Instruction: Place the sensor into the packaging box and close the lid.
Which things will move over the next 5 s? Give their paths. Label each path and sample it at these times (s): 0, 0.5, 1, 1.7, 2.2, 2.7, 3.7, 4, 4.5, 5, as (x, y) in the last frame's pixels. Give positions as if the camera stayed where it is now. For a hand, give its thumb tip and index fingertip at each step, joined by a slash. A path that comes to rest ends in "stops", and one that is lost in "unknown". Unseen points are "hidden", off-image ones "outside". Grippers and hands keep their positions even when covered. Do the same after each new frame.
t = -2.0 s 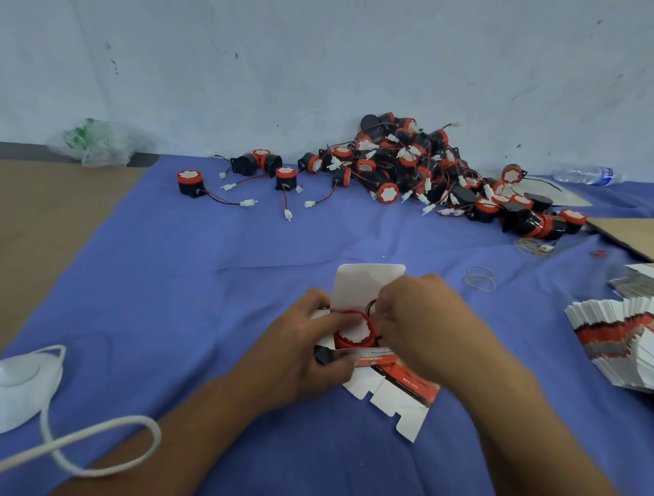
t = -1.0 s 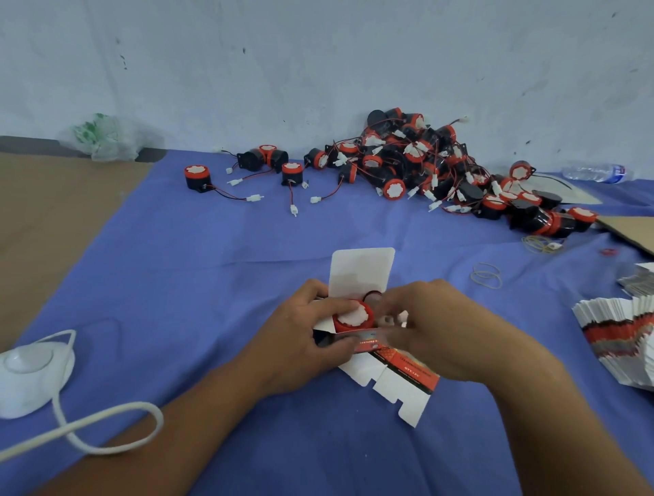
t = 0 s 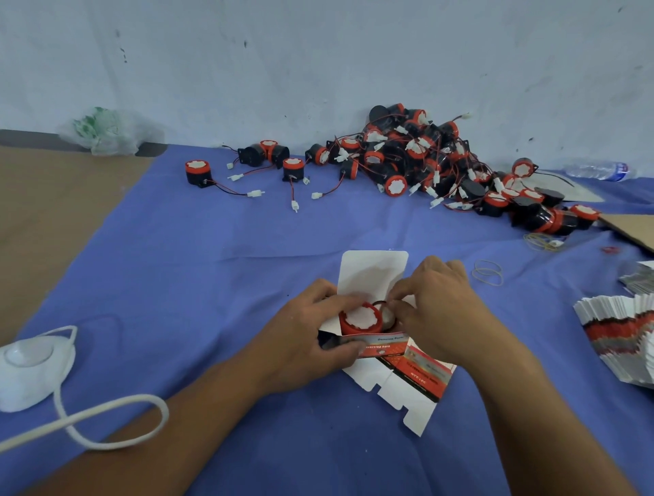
red and white packaging box: (370, 337) (374, 343) (368, 335) (361, 323) (355, 313) (353, 311) (352, 314) (354, 313) (356, 316) (352, 319)
red and black round sensor: (361, 319) (361, 321) (358, 313) (352, 305) hidden hidden hidden hidden hidden hidden
left hand: (360, 343)/(369, 298) (360, 347)/(364, 292) (362, 341)/(359, 287) (351, 317)/(339, 259) (345, 299)/(357, 286) (338, 297)/(351, 280) (335, 287)/(350, 282) (343, 304)/(347, 270) (336, 298)/(354, 280) (329, 295)/(349, 291)
right hand: (386, 298)/(378, 311) (398, 327)/(390, 343) (382, 307)/(375, 306) (371, 288)/(398, 267) (363, 289)/(361, 283) (362, 293)/(352, 284) (367, 284)/(354, 294) (370, 284)/(357, 292) (369, 288)/(357, 292) (361, 302)/(355, 295)

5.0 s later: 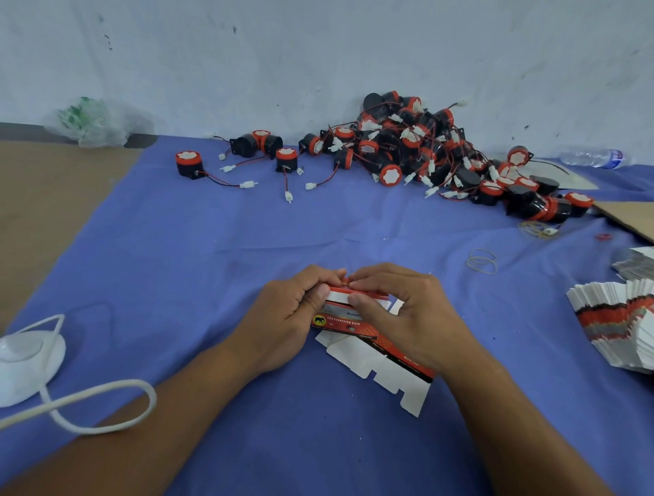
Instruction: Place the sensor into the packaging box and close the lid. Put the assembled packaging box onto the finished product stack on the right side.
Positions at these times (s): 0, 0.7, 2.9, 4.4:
red and white packaging box: (380, 360) (380, 360) (418, 314) (315, 284)
left hand: (322, 285)/(343, 281) (336, 310)/(336, 281) (374, 322)/(391, 316) (288, 284)/(285, 255)
right hand: (354, 291)/(349, 285) (355, 301)/(337, 279) (588, 376)/(609, 277) (357, 304)/(355, 309)

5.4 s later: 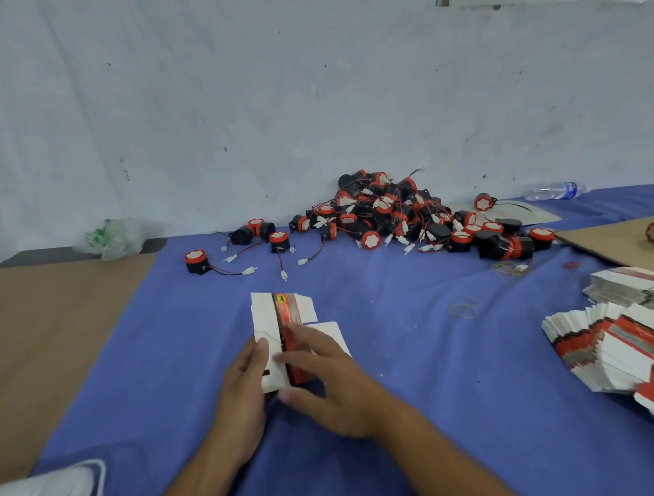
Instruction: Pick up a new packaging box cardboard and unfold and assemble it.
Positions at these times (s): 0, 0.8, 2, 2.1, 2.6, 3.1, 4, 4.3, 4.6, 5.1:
red and white packaging box: (289, 341) (316, 364) (297, 367) (311, 367) (321, 377) (324, 369) (295, 369) (305, 362) stops
left hand: (270, 335)/(285, 327) (311, 360)/(321, 359) (290, 362)/(284, 324) (295, 384)/(297, 324) (311, 362)/(311, 335) (322, 360)/(322, 336) (283, 345)/(287, 323) (293, 352)/(271, 313) (338, 391)/(262, 302) (328, 392)/(265, 309)
right hand: (281, 389)/(274, 355) (318, 365)/(307, 329) (305, 379)/(298, 338) (314, 356)/(312, 326) (325, 346)/(309, 326) (321, 346)/(313, 334) (296, 342)/(288, 344) (300, 358)/(301, 342) (306, 362)/(294, 338) (291, 362)/(292, 340)

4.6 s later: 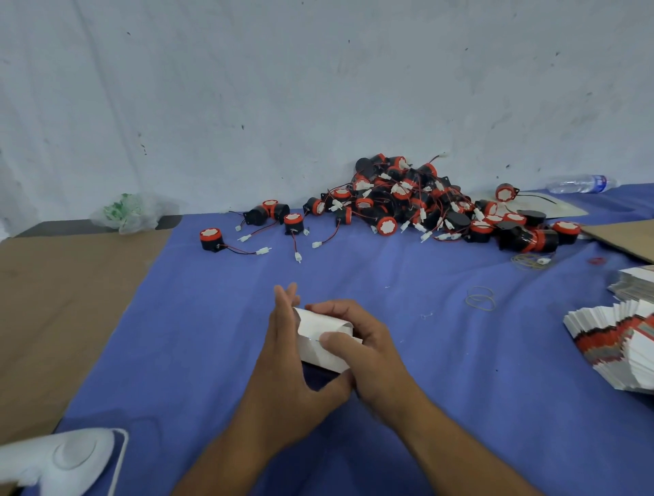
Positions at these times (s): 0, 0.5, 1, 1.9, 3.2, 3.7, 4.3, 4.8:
left hand: (355, 371)/(281, 279) (345, 372)/(284, 286) (341, 360)/(297, 293) (340, 367)/(307, 313) (339, 364)/(307, 311) (344, 360)/(308, 302) (289, 320)/(291, 303) (320, 365)/(303, 334)
right hand: (323, 341)/(311, 316) (308, 341)/(309, 319) (317, 328)/(310, 299) (322, 326)/(310, 297) (321, 326)/(312, 304) (324, 322)/(312, 299) (309, 360)/(294, 324) (334, 328)/(333, 299)

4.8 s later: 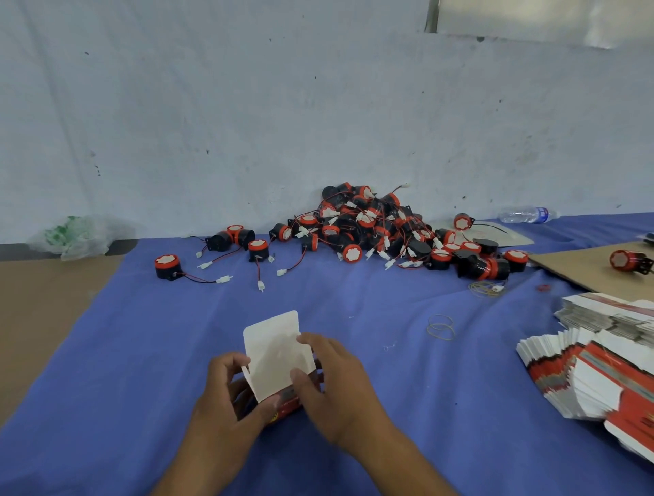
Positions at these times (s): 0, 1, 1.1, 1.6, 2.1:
left hand: (277, 408)/(258, 375) (282, 430)/(266, 353) (275, 422)/(265, 352) (265, 396)/(251, 351) unknown
right hand: (293, 366)/(292, 334) (306, 366)/(318, 349) (307, 365)/(318, 348) (371, 299)/(388, 281) unknown

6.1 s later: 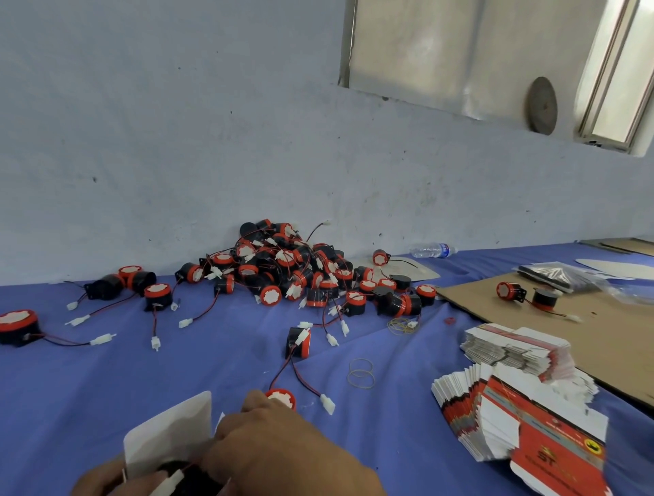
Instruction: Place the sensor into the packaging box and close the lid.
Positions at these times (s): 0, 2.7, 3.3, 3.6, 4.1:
red and white packaging box: hidden (173, 490) outside outside (162, 487)
red and black round sensor: hidden (163, 464) (161, 485) (159, 495) hidden

